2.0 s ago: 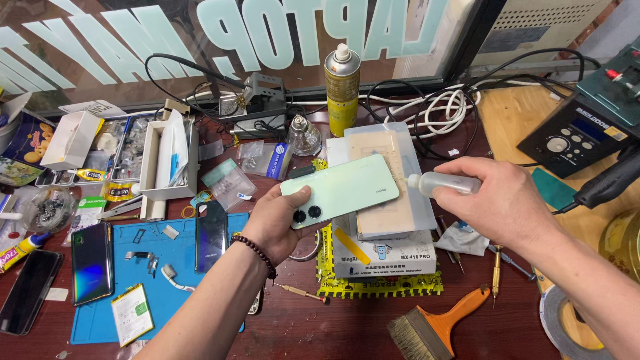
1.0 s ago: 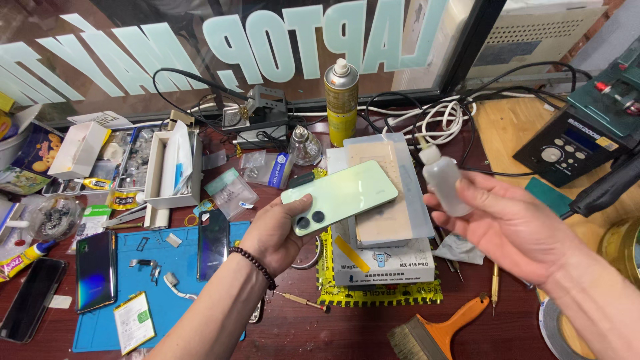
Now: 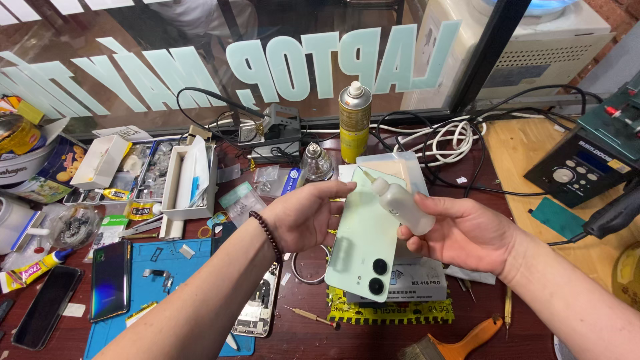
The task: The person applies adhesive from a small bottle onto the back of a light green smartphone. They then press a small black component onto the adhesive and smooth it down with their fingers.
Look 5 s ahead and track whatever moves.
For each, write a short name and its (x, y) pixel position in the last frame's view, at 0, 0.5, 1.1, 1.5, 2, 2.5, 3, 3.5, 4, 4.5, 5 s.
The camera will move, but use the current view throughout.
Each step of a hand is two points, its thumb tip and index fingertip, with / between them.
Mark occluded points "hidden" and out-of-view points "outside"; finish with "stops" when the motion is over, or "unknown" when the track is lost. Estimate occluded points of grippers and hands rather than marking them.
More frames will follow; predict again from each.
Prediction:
light green smartphone: (366, 235) (369, 220) (371, 223) (371, 223) (371, 221) (370, 221) (370, 221) (369, 220) (368, 219) (368, 219) (350, 185)
small translucent squeeze bottle: (403, 206) (431, 168) (409, 176) (409, 177) (410, 179) (416, 188) (426, 200) (441, 222) (455, 243) (463, 256) (476, 184)
small black razor blade: hidden hidden hidden (359, 250) (360, 248) (360, 250) (359, 246) (358, 245) (358, 244) (356, 244) (382, 205)
left hand: (348, 185)/(363, 193) (347, 201)/(355, 198) (351, 203)/(348, 205) (352, 203)/(349, 203) (353, 202)/(344, 203) (353, 201)/(339, 202) (352, 201)/(343, 201) (352, 200)/(344, 200) (352, 198)/(346, 199) (352, 197)/(347, 197) (324, 191)/(331, 187)
right hand: (423, 197)/(397, 206) (431, 169)/(427, 159) (405, 180)/(411, 166) (405, 181)/(411, 167) (405, 184)/(412, 172) (410, 192)/(418, 182) (421, 204)/(427, 194) (435, 223)/(437, 221) (450, 242)/(450, 241) (457, 254)/(458, 257) (483, 181)/(475, 176)

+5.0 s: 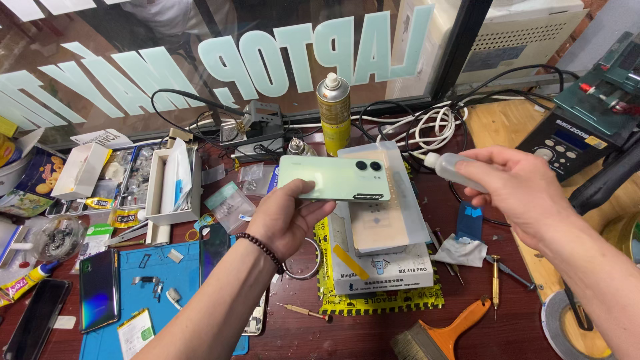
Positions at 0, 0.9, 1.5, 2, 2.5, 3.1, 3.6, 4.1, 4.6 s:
light green smartphone: (334, 178) (335, 198) (335, 199) (338, 198) (350, 203) (370, 183) (382, 216) (370, 225) (371, 227)
small translucent squeeze bottle: (457, 169) (412, 168) (426, 184) (481, 173) (453, 197) hidden hidden (439, 191) (439, 191)
small black razor blade: (367, 196) (377, 205) (377, 204) (381, 196) (386, 175) (393, 144) (353, 174) (343, 187) (343, 188)
left hand: (308, 186)/(316, 182) (309, 197)/(313, 195) (309, 197)/(314, 195) (310, 199)/(320, 194) (321, 209)/(330, 207) (364, 208)/(369, 198) (339, 194)/(350, 193) (335, 203)/(345, 202) (345, 203)/(346, 203)
right hand: (464, 165)/(456, 161) (410, 171)/(416, 162) (426, 186)/(425, 181) (498, 167)/(475, 167) (446, 208)/(455, 191) (438, 184)/(425, 180) (395, 194)/(381, 187) (347, 191)/(350, 186) (347, 194)/(353, 191)

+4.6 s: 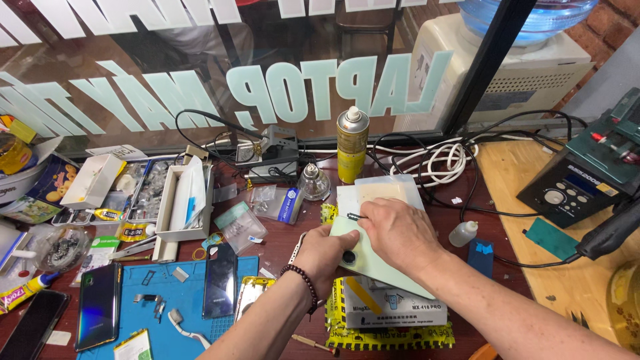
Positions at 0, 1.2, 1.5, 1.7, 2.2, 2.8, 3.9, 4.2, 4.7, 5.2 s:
light green smartphone: (382, 258) (396, 261) (394, 262) stops
small black razor blade: (358, 217) (401, 207) (408, 230) (405, 232) (404, 232) (405, 235) stops
right hand: (361, 223)/(367, 221) (405, 214)/(409, 209) (410, 235)/(416, 231) (407, 236)/(413, 233) (407, 236)/(413, 233) (410, 241)/(412, 235) (413, 240)/(421, 237) (412, 240)/(419, 237) stops

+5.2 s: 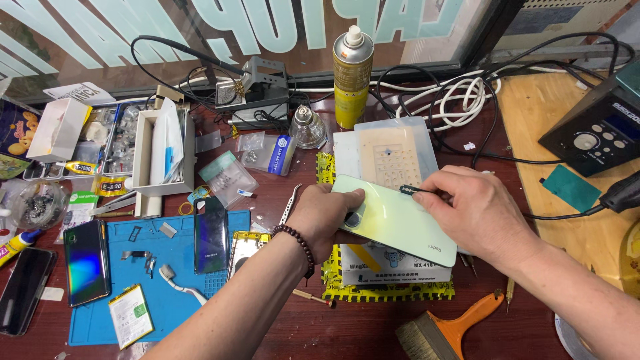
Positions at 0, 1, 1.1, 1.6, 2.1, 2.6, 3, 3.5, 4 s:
small black razor blade: (413, 190) (404, 188) stops
right hand: (419, 198)/(424, 194) (412, 195)/(416, 191) (411, 196)/(415, 191) (407, 199)/(411, 184) (404, 190)/(411, 188) (403, 188)/(414, 191) (405, 189)/(409, 187) (405, 188)/(414, 191) (404, 189)/(409, 187)

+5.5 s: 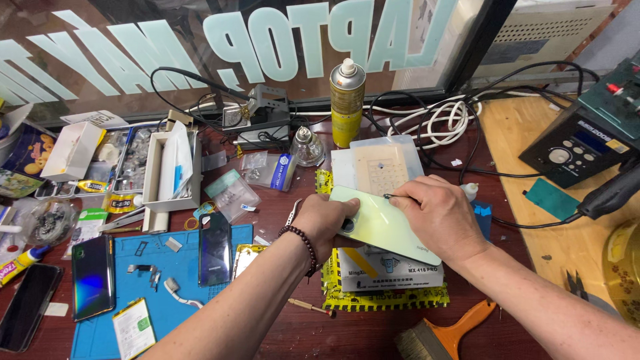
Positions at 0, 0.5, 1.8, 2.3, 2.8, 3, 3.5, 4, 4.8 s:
light green smartphone: (385, 224) (384, 224) (386, 226) (387, 225) (386, 226) (386, 224) (384, 220) (373, 218) (372, 217)
small black razor blade: (393, 196) (396, 192) (395, 196) (395, 195) (395, 193) (392, 196) (440, 154) (420, 190) (412, 193)
left hand: (358, 199)/(356, 205) (358, 198)/(354, 204) (357, 201)/(353, 205) (358, 199)/(354, 205) (356, 200)/(353, 204) (358, 198)/(354, 203) (351, 198)/(354, 203) (340, 199)/(343, 201) (341, 197)/(343, 200)
right hand: (395, 200)/(397, 197) (395, 195)/(397, 192) (402, 201)/(403, 199) (400, 200)/(402, 195) (398, 202)/(403, 200) (400, 201)/(401, 201) (443, 163)/(450, 152) (426, 195)/(426, 188) (420, 196)/(420, 189)

